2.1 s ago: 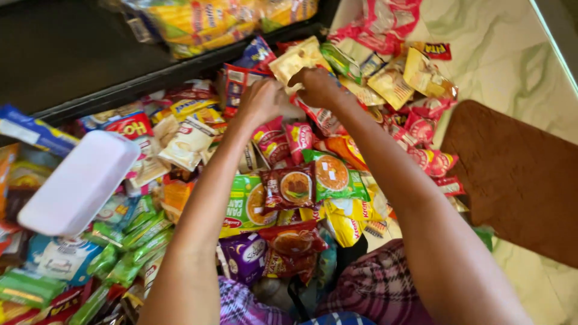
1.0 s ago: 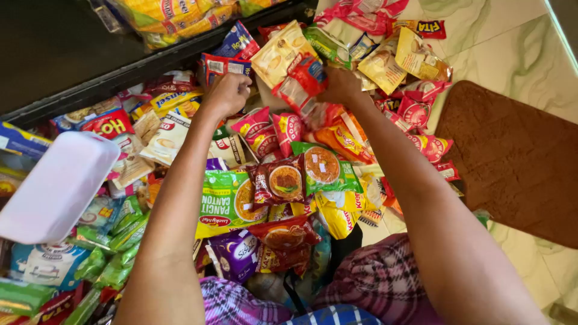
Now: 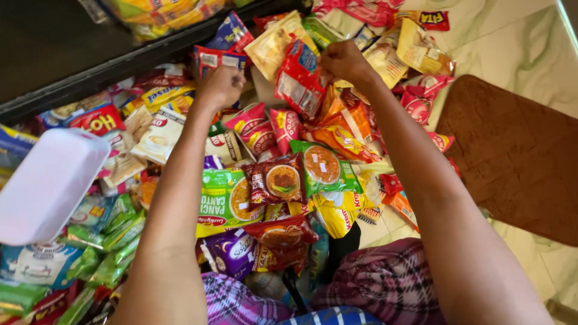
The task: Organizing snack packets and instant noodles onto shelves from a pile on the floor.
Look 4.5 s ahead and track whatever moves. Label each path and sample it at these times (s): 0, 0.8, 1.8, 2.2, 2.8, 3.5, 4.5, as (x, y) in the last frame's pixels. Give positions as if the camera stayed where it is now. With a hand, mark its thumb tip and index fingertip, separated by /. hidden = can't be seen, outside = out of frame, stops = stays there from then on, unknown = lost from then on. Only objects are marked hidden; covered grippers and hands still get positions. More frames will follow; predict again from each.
red Maxx candy bag: (301, 79) (292, 125) stops
large red-orange Pancit Canton pack with yellow stripe: (343, 135) (350, 131) (272, 80) (284, 40) (283, 87) (282, 70) (285, 86)
left hand: (239, 84)/(241, 83) (331, 137)/(340, 111) (231, 63)/(235, 65) (235, 42)/(242, 40) (242, 65)/(248, 73) (233, 46)/(232, 55) (255, 83)/(244, 59)
right hand: (317, 59)/(321, 66) (306, 61)/(307, 63) (312, 45)/(308, 56) (343, 22)/(337, 31) (318, 58)/(316, 70) (327, 40)/(322, 49) (320, 66)/(319, 52)

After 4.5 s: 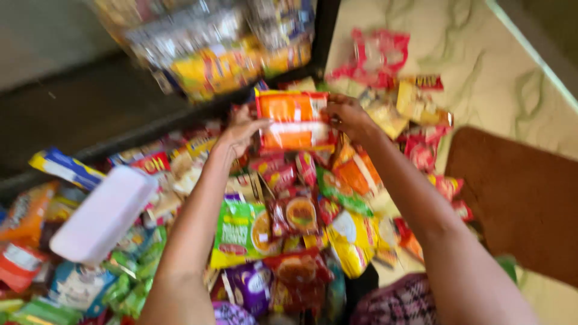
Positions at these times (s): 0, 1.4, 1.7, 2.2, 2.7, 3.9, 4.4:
red Maxx candy bag: (290, 132) (290, 132) (290, 132) (290, 132) (290, 132) (303, 100) (309, 94)
large red-orange Pancit Canton pack with yellow stripe: (294, 121) outside outside hidden hidden hidden hidden
left hand: (271, 121)/(263, 105) outside outside outside unknown
right hand: (324, 106)/(323, 97) outside outside outside (243, 57)/(243, 57) (314, 115)/(300, 92) (335, 78)/(322, 63)

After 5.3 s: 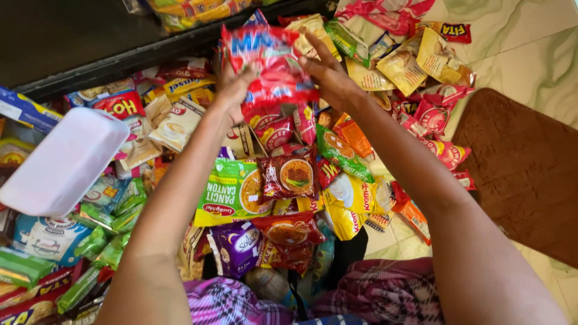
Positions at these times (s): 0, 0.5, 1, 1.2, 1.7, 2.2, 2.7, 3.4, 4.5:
red Maxx candy bag: (268, 68) (263, 83) (270, 67) outside outside outside outside outside hidden
cream Kopiko coffee sachet: (312, 34) (312, 34) (312, 34) (312, 34) (312, 34) (312, 34) (312, 34) (312, 34) (330, 51)
left hand: (257, 68)/(249, 59) (260, 79)/(237, 60) (267, 78)/(243, 45) (257, 44)/outside outside outside outside outside (320, 92)/(316, 66)
right hand: (300, 66)/(304, 45) (288, 80)/(286, 68) (294, 66)/(291, 49) (296, 27)/outside outside outside outside outside (342, 88)/(331, 73)

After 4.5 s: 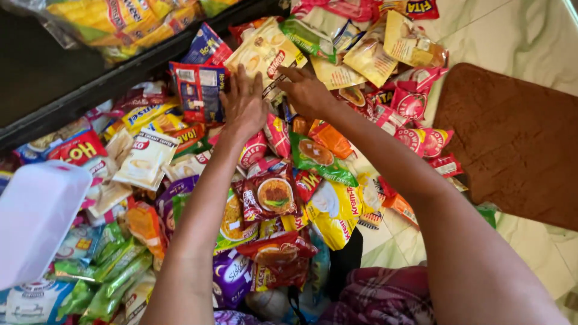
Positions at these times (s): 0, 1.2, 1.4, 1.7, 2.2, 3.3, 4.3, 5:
small red-orange Pancit Canton packet: (331, 138) (331, 138) (322, 128) (265, 131) (211, 144) (186, 91) (151, 43) hidden
cream Kopiko coffee sachet: (266, 56) (252, 89) (245, 92) (236, 110) (208, 164) stops
dark red spicy beef noodle packet: hidden hidden hidden (174, 116) (150, 128) hidden (84, 224) (84, 224)
left hand: (267, 100)/(257, 72) (261, 131)/(241, 123) (251, 132)/(235, 112) (221, 139)/(211, 58) (166, 164)/(159, 109) (130, 77)/(145, 78) (48, 35)/(20, 7) unknown
right hand: (290, 92)/(274, 77) (316, 104)/(312, 100) (300, 95)/(298, 92) (227, 104)/(214, 105) (220, 104)/(224, 100) (216, 61)/(205, 57) (217, 7)/(223, 38) unknown

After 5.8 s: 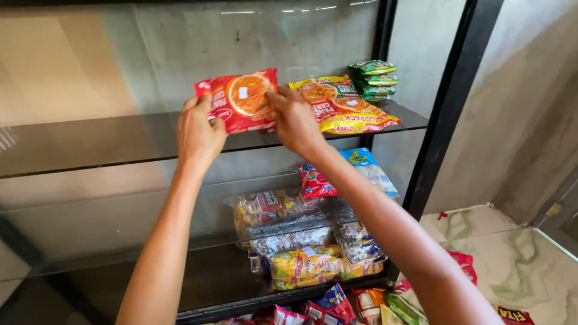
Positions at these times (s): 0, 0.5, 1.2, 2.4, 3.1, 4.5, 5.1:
large red-orange Pancit Canton pack with yellow stripe: (354, 116) (354, 116) (354, 116) (372, 106) (345, 59) (342, 84) (325, 92)
small red-orange Pancit Canton packet: (238, 100) (242, 68) (274, 90) stops
left hand: (215, 115)/(210, 89) (217, 85)/(217, 68) (270, 105)/(252, 85) (328, 106)/(340, 88) (325, 92)/(327, 65) (316, 79)/(317, 61) (279, 126)/(277, 99)
right hand: (279, 108)/(269, 91) (283, 78)/(271, 65) (298, 108)/(301, 97) (386, 97)/(379, 89) (375, 81)/(366, 64) (366, 81)/(358, 67) (303, 118)/(296, 109)

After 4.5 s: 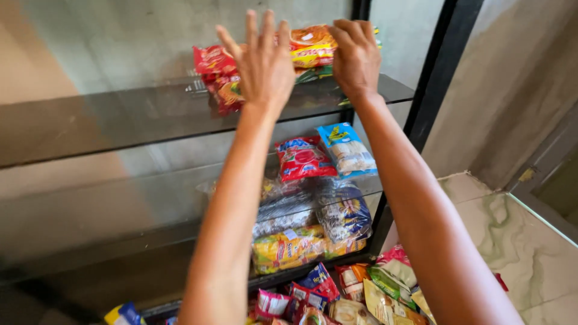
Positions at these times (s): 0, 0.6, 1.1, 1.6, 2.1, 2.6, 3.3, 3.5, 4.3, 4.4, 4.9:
large red-orange Pancit Canton pack with yellow stripe: (307, 47) (280, 57) (280, 57) (280, 57) (280, 57) hidden hidden hidden hidden hidden hidden
dark red Ho-Mi spicy noodle packet: (228, 92) (242, 89) (250, 95) (253, 91) (256, 84) hidden hidden hidden hidden hidden hidden
dark red spicy beef noodle packet: (312, 317) (312, 317) (312, 317) (312, 317) (312, 317) (312, 317) (311, 272) (311, 266) (318, 262) hidden hidden
large green and yellow Pancit Canton pack: hidden hidden hidden hidden hidden outside outside outside (297, 317) (293, 277) (306, 268)
left hand: (281, 45)/(282, 23) (243, 104)/(238, 71) (217, 94)/(226, 70) (233, 100)/(231, 73) (239, 97)/(236, 58) unknown
right hand: (340, 47)/(329, 29) (269, 93)/(261, 82) (286, 87)/(274, 83) (264, 100)/(252, 80) (277, 85)/(268, 60) unknown

